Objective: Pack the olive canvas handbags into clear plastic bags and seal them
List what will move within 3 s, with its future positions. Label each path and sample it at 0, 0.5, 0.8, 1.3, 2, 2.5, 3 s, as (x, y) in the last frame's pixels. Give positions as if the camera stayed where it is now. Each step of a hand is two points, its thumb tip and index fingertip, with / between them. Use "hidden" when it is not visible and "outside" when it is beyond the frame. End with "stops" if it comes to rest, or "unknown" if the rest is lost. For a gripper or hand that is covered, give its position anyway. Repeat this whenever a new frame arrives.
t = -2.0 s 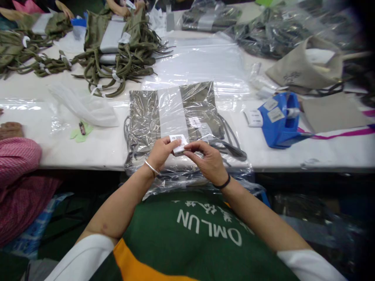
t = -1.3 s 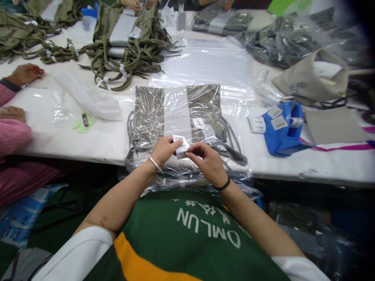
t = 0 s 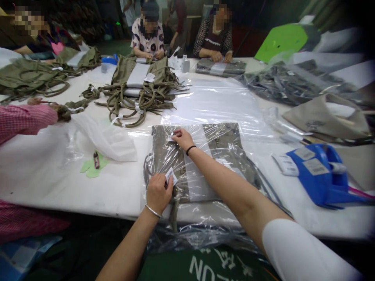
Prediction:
white barcode label sheet: (171, 177) (169, 176) (166, 171) (278, 157) (282, 162) stops
left hand: (171, 177)/(170, 183) (170, 177)/(169, 182) (173, 172)/(170, 172) (184, 149)/(181, 141) (180, 147)/(175, 138) (156, 170)/(146, 157) (163, 172)/(159, 174)
right hand: (172, 138)/(174, 134) (167, 151)/(167, 141) (176, 163)/(171, 157) (283, 160)/(286, 154) (220, 149)/(221, 139) (219, 172)/(218, 159) (212, 195)/(213, 170)

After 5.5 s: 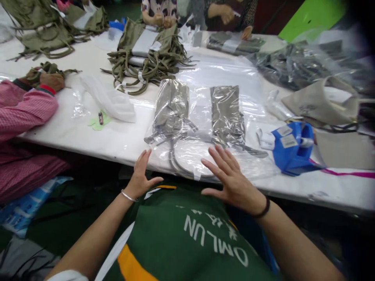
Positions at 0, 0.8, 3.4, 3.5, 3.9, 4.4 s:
olive canvas handbags in clear plastic bag: (199, 121) (200, 123) (197, 127) (196, 126) (200, 122) (217, 124)
left hand: (161, 174)/(152, 151) (130, 168)/(131, 159) (70, 123)/(73, 107) (67, 120)/(71, 105) (129, 169)/(132, 161) (173, 183)/(178, 173)
right hand: (210, 187)/(208, 161) (254, 197)/(247, 198) (156, 140)/(151, 129) (157, 140)/(151, 129) (160, 134)/(154, 124) (259, 204)/(273, 189)

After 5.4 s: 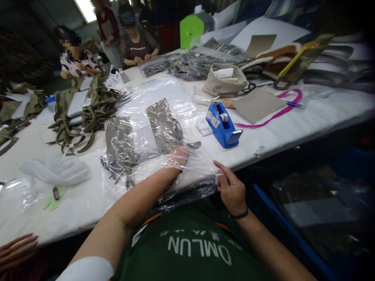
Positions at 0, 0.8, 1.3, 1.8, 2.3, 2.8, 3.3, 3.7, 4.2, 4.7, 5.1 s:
olive canvas handbags in clear plastic bag: (146, 144) (143, 144) (141, 145) (139, 154) (137, 153) (141, 148) (144, 145) (142, 144) (143, 143) (142, 145) (143, 147)
left hand: (187, 150)/(184, 147) (186, 142)/(190, 139) (135, 189)/(131, 178) (125, 244)/(128, 237) (182, 195)/(186, 181) (103, 225)/(99, 215) (92, 218)/(92, 205) (140, 161)/(143, 160) (143, 160)/(142, 162) (146, 158)/(144, 162) (148, 158)/(145, 162)
right hand: (219, 173)/(215, 163) (218, 182)/(214, 172) (226, 183)/(222, 173) (227, 184)/(223, 176) (193, 173)/(196, 182) (138, 165)/(140, 162) (120, 189)/(128, 165) (132, 174)/(132, 169) (145, 161)/(140, 165) (143, 189)/(144, 192) (143, 167)/(144, 165)

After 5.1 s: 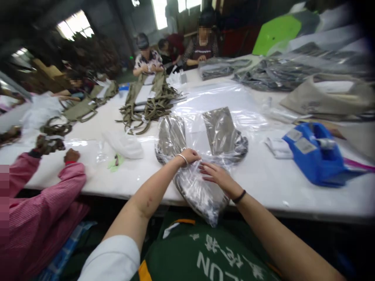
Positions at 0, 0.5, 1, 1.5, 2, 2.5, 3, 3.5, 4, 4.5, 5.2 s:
olive canvas handbags in clear plastic bag: (198, 147) (200, 146) (194, 145) (192, 145) (191, 143) (197, 146) (196, 144) (196, 145) (196, 146) (195, 146) (183, 156)
left hand: (201, 159)/(197, 162) (200, 159)/(196, 161) (212, 162)/(199, 162) (204, 160)/(195, 161) (202, 159)/(196, 161) (200, 160)/(197, 162) (201, 159)/(198, 161) (201, 159)/(198, 160) (202, 158)/(198, 159) (201, 158)/(197, 160) (213, 165)/(209, 156)

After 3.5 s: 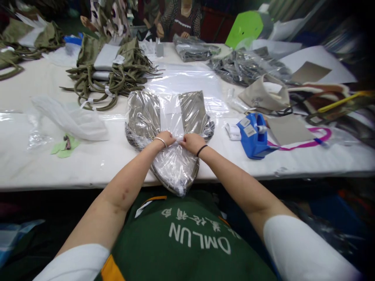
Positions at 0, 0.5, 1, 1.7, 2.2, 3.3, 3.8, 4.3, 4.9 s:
olive canvas handbags in clear plastic bag: (171, 126) (171, 128) (171, 128) (164, 138) (167, 136) (165, 139) (169, 133) (159, 139) (158, 141)
left hand: (176, 140)/(172, 142) (176, 140)/(172, 141) (176, 140)/(171, 142) (187, 146)/(184, 137) (197, 142)/(205, 134) (206, 155)/(208, 146) (203, 168)/(206, 157) (199, 171)/(200, 162) (206, 158)/(207, 152)
right hand: (179, 143)/(185, 143) (180, 152)/(180, 140) (197, 152)/(200, 151) (225, 150)/(211, 148) (212, 145)/(216, 138) (214, 142)/(210, 145) unknown

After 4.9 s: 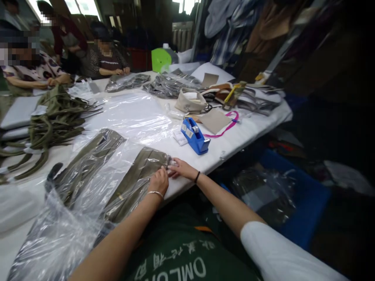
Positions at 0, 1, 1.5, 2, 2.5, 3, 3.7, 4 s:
olive canvas handbags in clear plastic bag: (105, 183) (105, 182) (106, 181) (104, 182) (112, 190) (125, 164) (106, 174) (106, 172)
left hand: (163, 175)/(164, 168) (163, 177)/(164, 168) (164, 174)/(164, 169) (157, 172)/(159, 167) (161, 207)/(163, 196) (164, 214)/(163, 212) (97, 220)/(109, 203) (92, 218)/(107, 203)
right hand: (170, 165)/(171, 163) (205, 154)/(208, 158) (163, 166)/(170, 170) (162, 169)/(164, 165) (150, 162)/(149, 172) (152, 158)/(154, 149) (105, 224)/(102, 227) (155, 169)/(154, 164)

